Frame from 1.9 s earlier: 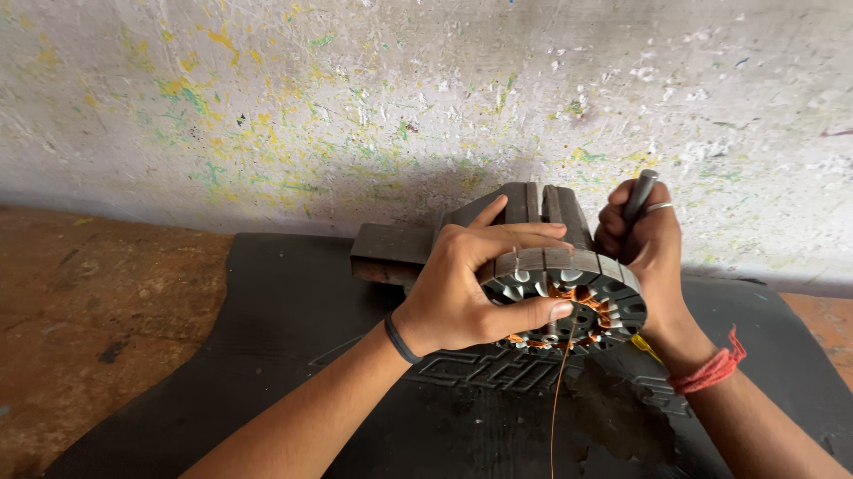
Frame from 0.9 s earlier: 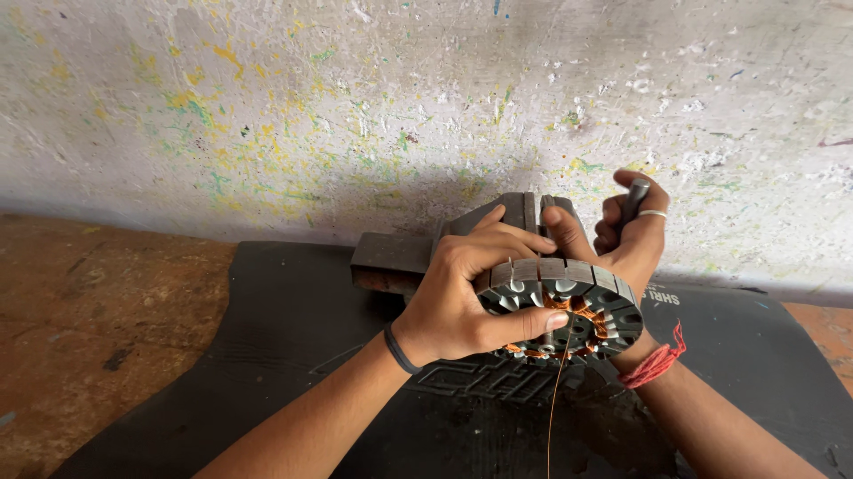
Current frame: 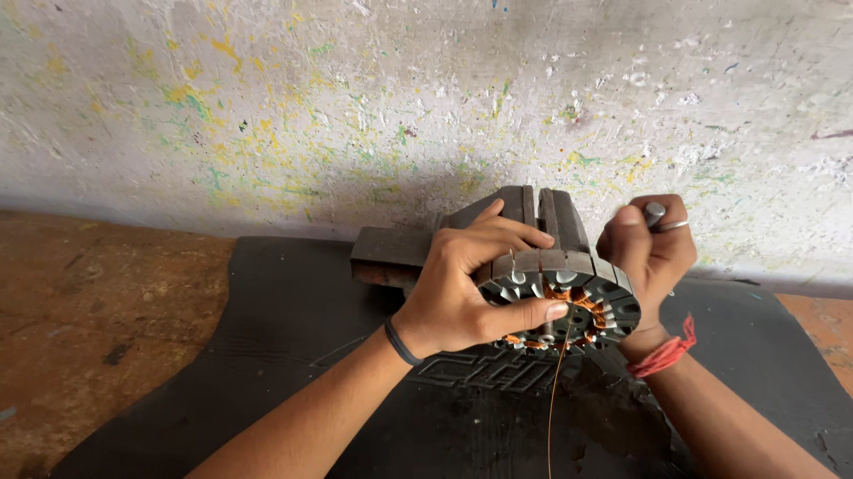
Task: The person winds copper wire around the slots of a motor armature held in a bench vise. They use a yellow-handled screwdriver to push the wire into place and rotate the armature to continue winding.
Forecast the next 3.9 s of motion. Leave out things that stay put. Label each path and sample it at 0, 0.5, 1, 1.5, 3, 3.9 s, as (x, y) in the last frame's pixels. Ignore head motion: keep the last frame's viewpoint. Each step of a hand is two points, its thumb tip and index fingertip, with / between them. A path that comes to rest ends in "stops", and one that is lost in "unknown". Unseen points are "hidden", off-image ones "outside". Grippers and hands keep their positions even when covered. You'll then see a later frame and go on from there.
metal vise handle bar: (649, 217) (631, 250) (637, 286) (652, 300) (645, 298) (599, 383)
right hand: (623, 206)/(626, 220) (668, 215)/(632, 236) (655, 259)/(631, 289) (667, 250)/(662, 282) (645, 277)/(610, 277) (577, 358)/(583, 268)

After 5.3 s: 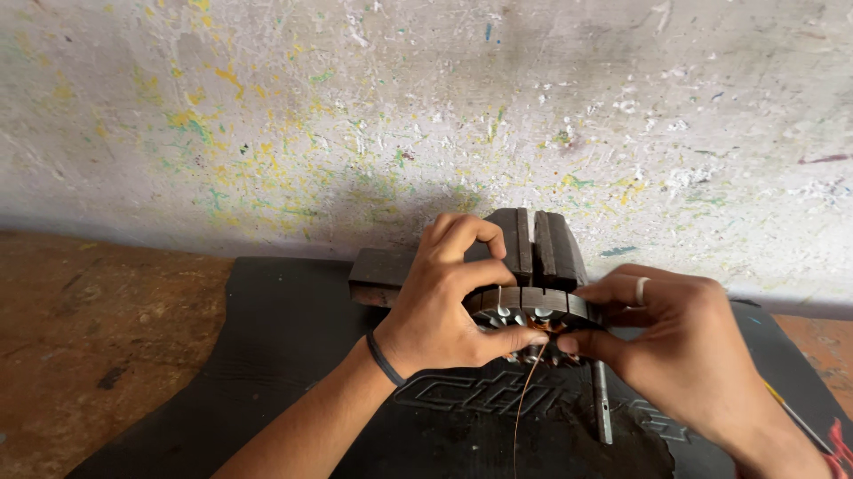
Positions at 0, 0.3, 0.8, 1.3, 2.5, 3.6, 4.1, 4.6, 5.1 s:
left hand: (537, 340)/(504, 294) (533, 345)/(483, 283) (517, 328)/(498, 308) (535, 348)/(503, 314) (535, 343)/(497, 330) (540, 319)/(495, 309) stops
right hand: (571, 344)/(579, 310) (570, 353)/(581, 312) (589, 338)/(597, 302) (593, 364)/(604, 327) (620, 370)/(611, 334) (568, 425)/(588, 409) (600, 442)/(596, 430) (599, 452)/(594, 431) (612, 445)/(597, 430)

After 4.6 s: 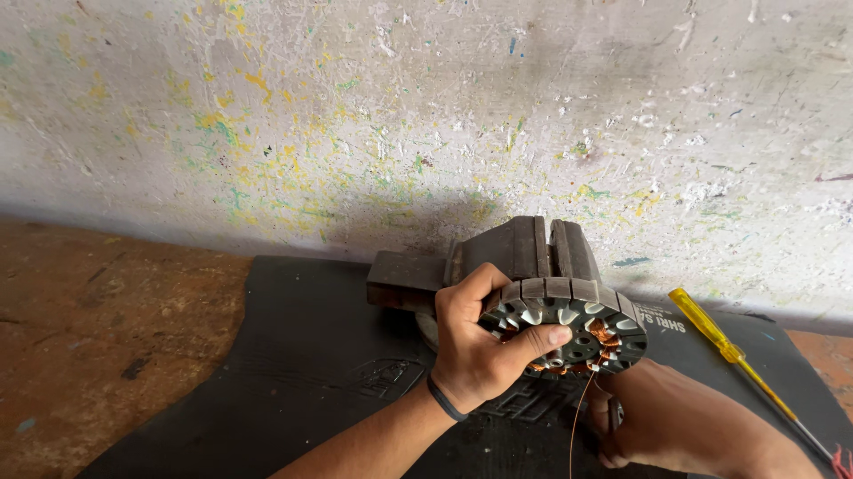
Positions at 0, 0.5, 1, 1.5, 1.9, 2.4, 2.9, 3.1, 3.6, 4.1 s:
metal vise handle bar: (614, 412) (613, 420) (655, 381) (658, 293) (649, 283) (643, 260) (642, 253) (652, 248) (639, 266) (631, 270)
left hand: (565, 327)/(519, 313) (563, 325)/(519, 314) (563, 324)/(516, 314) (570, 325)/(523, 315) (567, 326)/(521, 314) (569, 324)/(523, 313) (568, 325)/(519, 314) (569, 330)/(521, 315) (572, 331)/(525, 308) (496, 304)/(488, 261)
right hand: (615, 459)/(610, 438) (628, 453)/(612, 437) (642, 398)/(640, 367) (644, 309)/(649, 226) (659, 294)/(588, 245) (657, 260)/(575, 274) (657, 251)/(589, 256) (604, 261)/(585, 237) (605, 227)/(570, 223) (601, 235)/(566, 218)

